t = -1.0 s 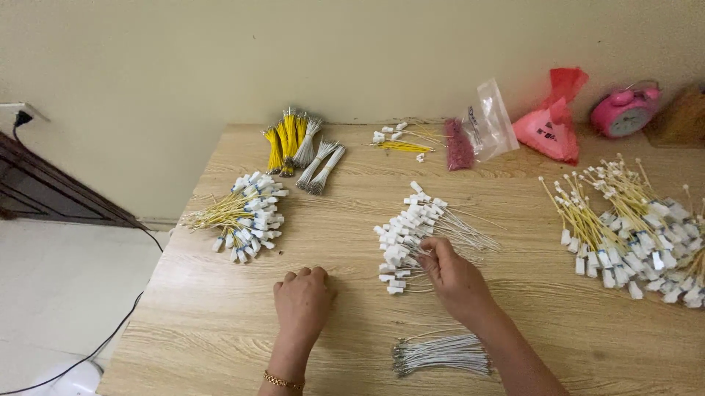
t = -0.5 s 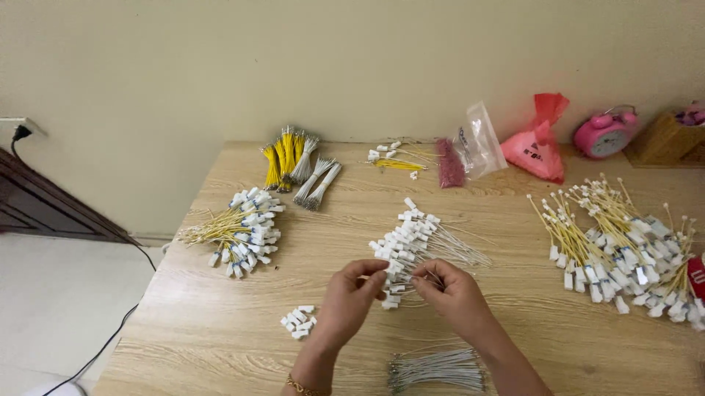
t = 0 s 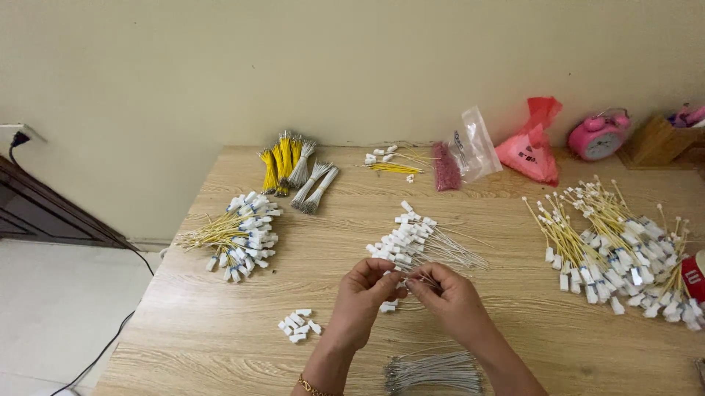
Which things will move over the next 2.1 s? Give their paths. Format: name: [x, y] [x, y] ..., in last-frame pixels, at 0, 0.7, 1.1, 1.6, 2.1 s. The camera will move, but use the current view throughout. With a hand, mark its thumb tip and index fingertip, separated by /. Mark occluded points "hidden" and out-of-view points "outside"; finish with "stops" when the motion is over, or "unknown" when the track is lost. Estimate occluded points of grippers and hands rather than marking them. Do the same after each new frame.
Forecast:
left hand: [395, 275]/[393, 269] [385, 270]/[389, 267] [386, 272]/[390, 271] [391, 277]/[388, 268] [312, 312]/[306, 306]
right hand: [413, 284]/[410, 281] [416, 285]/[417, 276] [413, 288]/[413, 280] [409, 284]/[410, 281] [420, 271]/[421, 256]

